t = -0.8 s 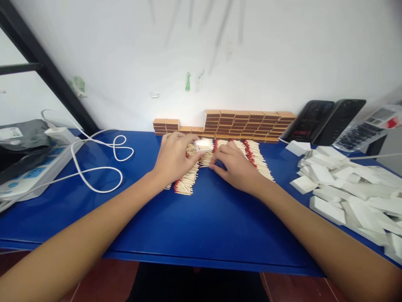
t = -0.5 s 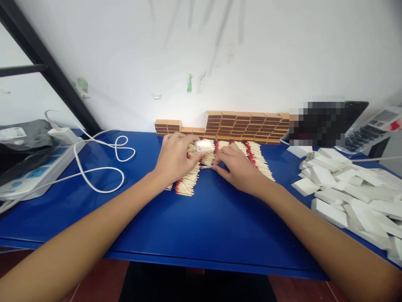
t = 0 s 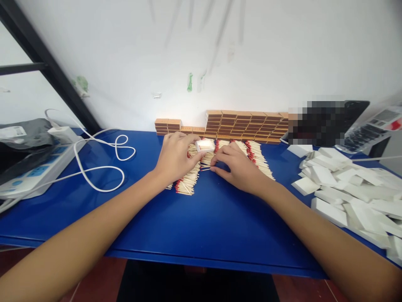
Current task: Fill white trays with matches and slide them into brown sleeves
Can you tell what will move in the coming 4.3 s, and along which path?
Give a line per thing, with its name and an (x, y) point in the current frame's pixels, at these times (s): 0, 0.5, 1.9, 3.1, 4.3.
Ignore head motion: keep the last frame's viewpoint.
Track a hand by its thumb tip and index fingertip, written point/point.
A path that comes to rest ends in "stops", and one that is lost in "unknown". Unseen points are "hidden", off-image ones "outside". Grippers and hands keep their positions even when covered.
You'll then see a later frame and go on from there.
white matchbox tray: (205, 145) (205, 145) (206, 143) (206, 144) (214, 159)
small bunch of matches: (208, 167) (210, 168) (207, 167) (213, 170) (217, 156)
left hand: (203, 153)/(200, 142) (203, 154)/(201, 142) (205, 151)/(201, 140) (204, 152)/(201, 141) (214, 167)/(212, 154)
right hand: (212, 167)/(212, 168) (215, 166)/(218, 170) (210, 167)/(210, 169) (216, 168)/(218, 170) (220, 155)/(220, 158)

